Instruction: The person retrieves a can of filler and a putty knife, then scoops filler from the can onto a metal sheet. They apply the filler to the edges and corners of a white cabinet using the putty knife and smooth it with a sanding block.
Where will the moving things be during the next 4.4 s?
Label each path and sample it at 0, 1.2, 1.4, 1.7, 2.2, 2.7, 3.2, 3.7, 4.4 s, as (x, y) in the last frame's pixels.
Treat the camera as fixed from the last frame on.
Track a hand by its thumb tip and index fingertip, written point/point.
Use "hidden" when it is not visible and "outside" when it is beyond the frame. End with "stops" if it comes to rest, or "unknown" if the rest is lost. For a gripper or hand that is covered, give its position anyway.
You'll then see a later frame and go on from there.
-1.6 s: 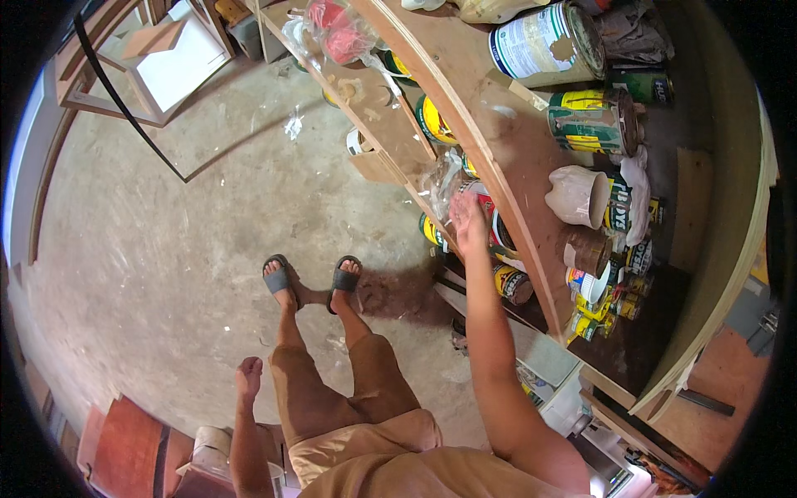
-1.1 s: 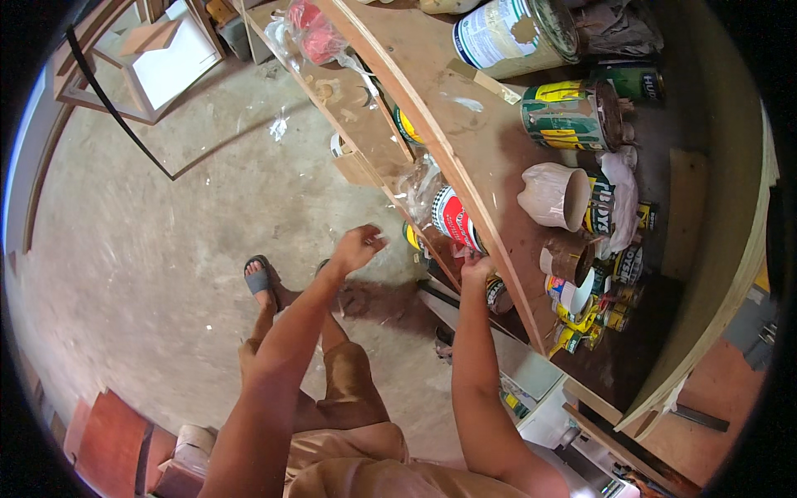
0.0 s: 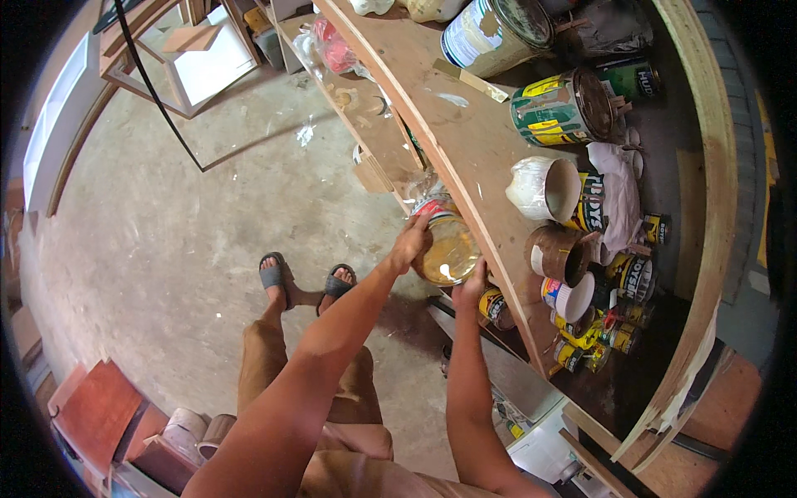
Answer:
red and white filler can: (442, 238) (59, 312) (38, 291) hidden hidden hidden hidden hidden hidden
round gold can lid: (446, 253) (52, 334) (31, 309) hidden hidden hidden hidden hidden hidden
left hand: (423, 212)/(430, 219) (53, 329)/(61, 307) (39, 322)/(42, 299) unknown
right hand: (483, 257)/(477, 247) (48, 297)/(62, 272) (27, 282)/(36, 261) unknown

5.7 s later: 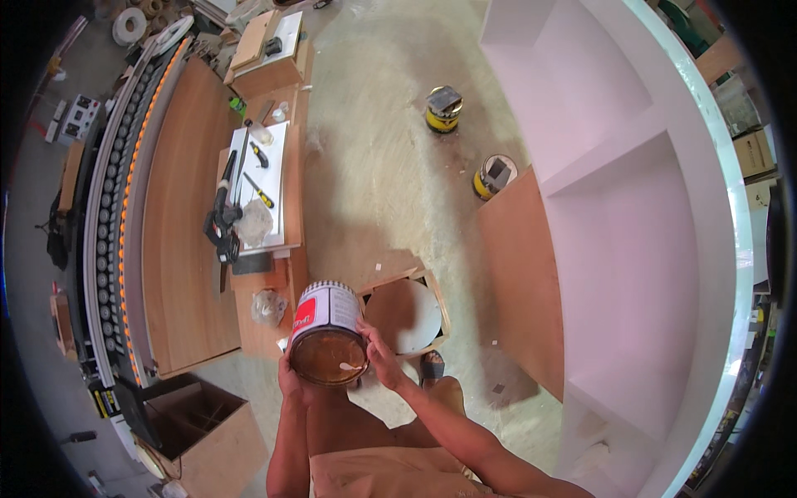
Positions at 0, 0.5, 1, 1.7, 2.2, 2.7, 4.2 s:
red and white filler can: (327, 332) (387, 223) (417, 204) (427, 182) stops
round gold can lid: (329, 356) (383, 223) (417, 199) (428, 178) stops
long blade with yellow and black handle: (259, 190) (259, 190) (259, 190) (259, 190) (259, 190) (262, 193) (392, 205)
left hand: (289, 351)/(305, 336) (361, 209)/(374, 209) (396, 190)/(410, 192) (425, 229)/(422, 233) (360, 188)/(360, 180) (273, 206)/(268, 206) (395, 201)/(398, 193)
right hand: (373, 345)/(357, 327) (427, 212)/(411, 215) (445, 182)/(436, 194) (458, 168)/(464, 175) (401, 236)/(404, 228) (399, 247)/(400, 238) (418, 198)/(445, 175)

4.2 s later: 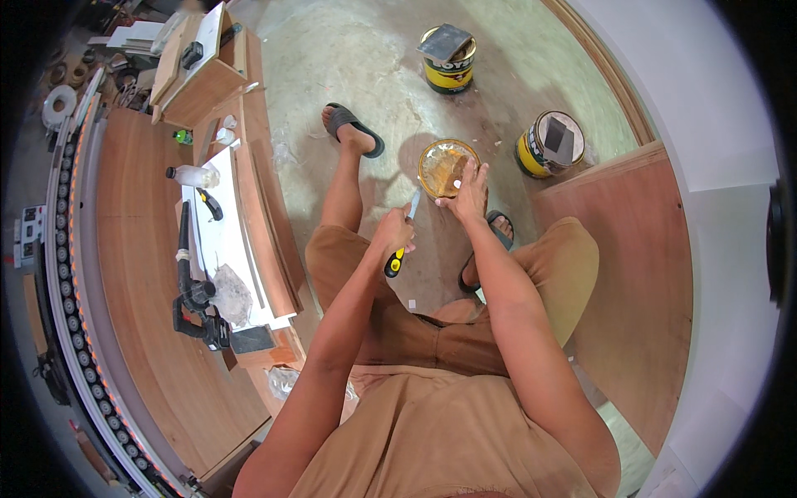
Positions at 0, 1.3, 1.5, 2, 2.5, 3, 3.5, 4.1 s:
left hand: (406, 224)/(409, 206) (409, 215)/(413, 217) (418, 207)/(418, 213) (407, 220)/(411, 208) (412, 217)/(421, 213) stops
right hand: (441, 202)/(475, 158) (439, 203)/(473, 159) (440, 202)/(472, 157) (440, 205)/(474, 158) (441, 203)/(473, 158) (442, 204)/(475, 158) (443, 204)/(474, 157) (431, 195)/(456, 139)

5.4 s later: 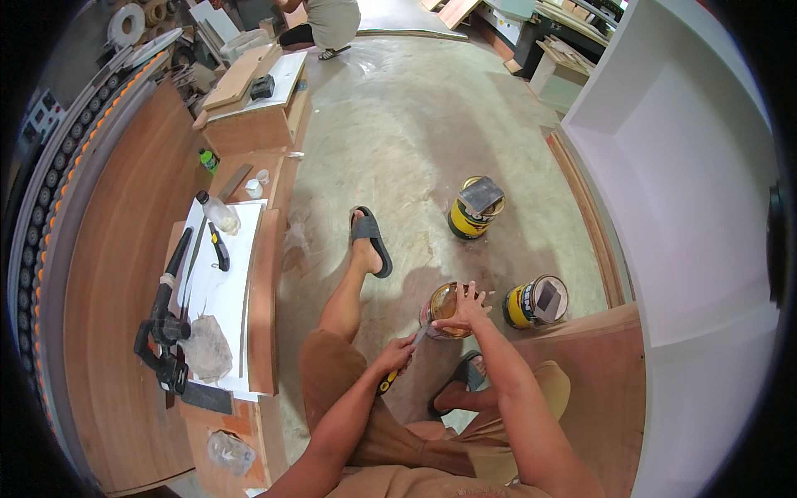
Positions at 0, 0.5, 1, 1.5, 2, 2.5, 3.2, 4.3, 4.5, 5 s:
round gold can lid: (453, 309) (457, 307) (465, 304) (466, 305) (470, 302) (480, 301) (464, 301) (506, 209) (494, 196) (485, 192)
long blade with yellow and black handle: (402, 359) (403, 359) (402, 362) (403, 361) (404, 355) (403, 357) (404, 354) (398, 314) (407, 317) (411, 321)
left hand: (414, 347)/(419, 334) (414, 346)/(419, 334) (414, 346)/(417, 334) (414, 346)/(418, 334) (413, 345)/(417, 334) (412, 346)/(416, 335) (413, 346)/(418, 336) (405, 302)/(408, 292) (415, 307)/(419, 297) (421, 312)/(426, 303)
right hand: (438, 329)/(461, 283) (448, 326)/(461, 279) (462, 315)/(467, 279) (461, 316)/(462, 300) (467, 312)/(472, 303) (483, 308)/(488, 302) (458, 317)/(469, 311) (514, 223)/(516, 226) (501, 208)/(503, 212) (480, 213)/(483, 223)

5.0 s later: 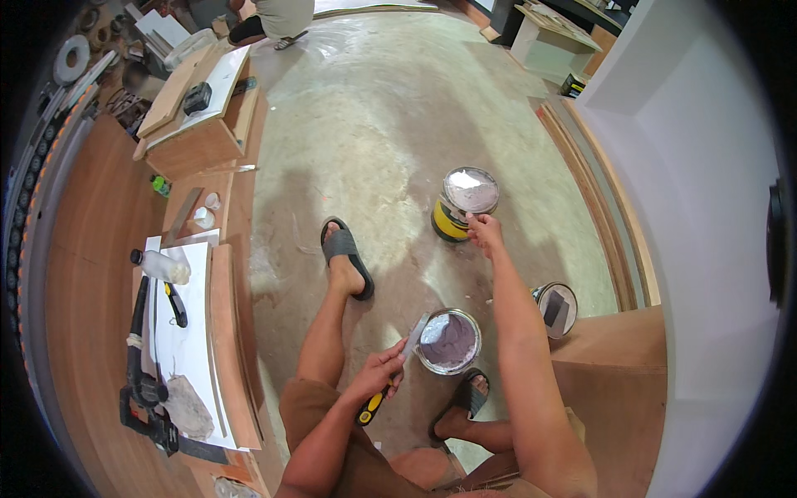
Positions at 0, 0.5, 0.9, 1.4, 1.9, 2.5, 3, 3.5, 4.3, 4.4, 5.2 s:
long blade with yellow and black handle: (394, 370) (394, 362) (395, 367) (188, 376) stops
small dark putty scraper: (553, 309) (553, 309) (563, 308) (570, 286) (425, 436) (368, 494) (391, 478) (419, 456) (449, 331) stops
rectangular metal sheet: (560, 317) (560, 317) (562, 319) (556, 316) (425, 479) (382, 487) (447, 474) (522, 446) (601, 378) (596, 374) (591, 372)
left hand: (403, 357)/(409, 341) (403, 346)/(407, 329) (401, 349)/(404, 328) (191, 371)/(176, 357) (413, 421)/(403, 398) (367, 452)/(369, 447) outside/(409, 492) (396, 444)/(411, 429) (443, 333)/(446, 321) (440, 331)/(442, 323) (439, 334)/(438, 329)
right hand: (467, 214)/(471, 224) (563, 280)/(581, 283) (547, 307)/(579, 311) (556, 278)/(554, 271) (417, 433)/(444, 405) (407, 435)/(404, 426) (440, 429)/(437, 428) (522, 400)/(534, 399) (591, 355)/(584, 344) (588, 356)/(580, 345) (584, 359)/(573, 349)

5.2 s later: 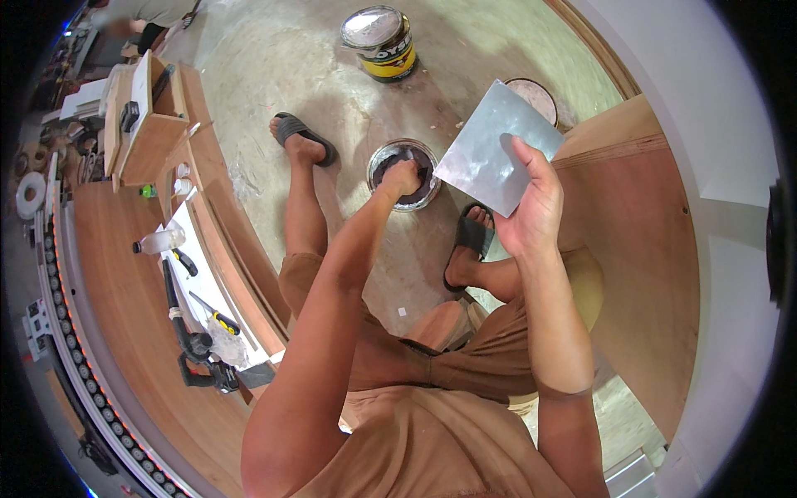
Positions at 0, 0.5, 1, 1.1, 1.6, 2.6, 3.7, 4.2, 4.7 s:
small dark putty scraper: (417, 173) (383, 163) (344, 190) (343, 203) (385, 161) hidden (269, 293) (222, 339) hidden
rectangular metal sheet: (497, 148) (489, 148) (433, 176) (440, 176) (468, 175) (522, 144) (370, 255) (339, 358) (390, 254)
left hand: (414, 176)/(414, 172) (382, 161)/(381, 162) (327, 209)/(328, 187) (350, 222)/(350, 202) (364, 192)/(393, 174) (415, 184)/(415, 179) (270, 313)/(254, 305) (235, 351)/(238, 358) (310, 330)/(310, 316)
right hand: (518, 141)/(504, 134) (500, 139)/(496, 128) (456, 153)/(429, 147) (465, 154)/(438, 147) (490, 152)/(471, 135) (560, 135)/(535, 119) (407, 229)/(363, 205) (353, 351)/(315, 315) (393, 246)/(373, 226)

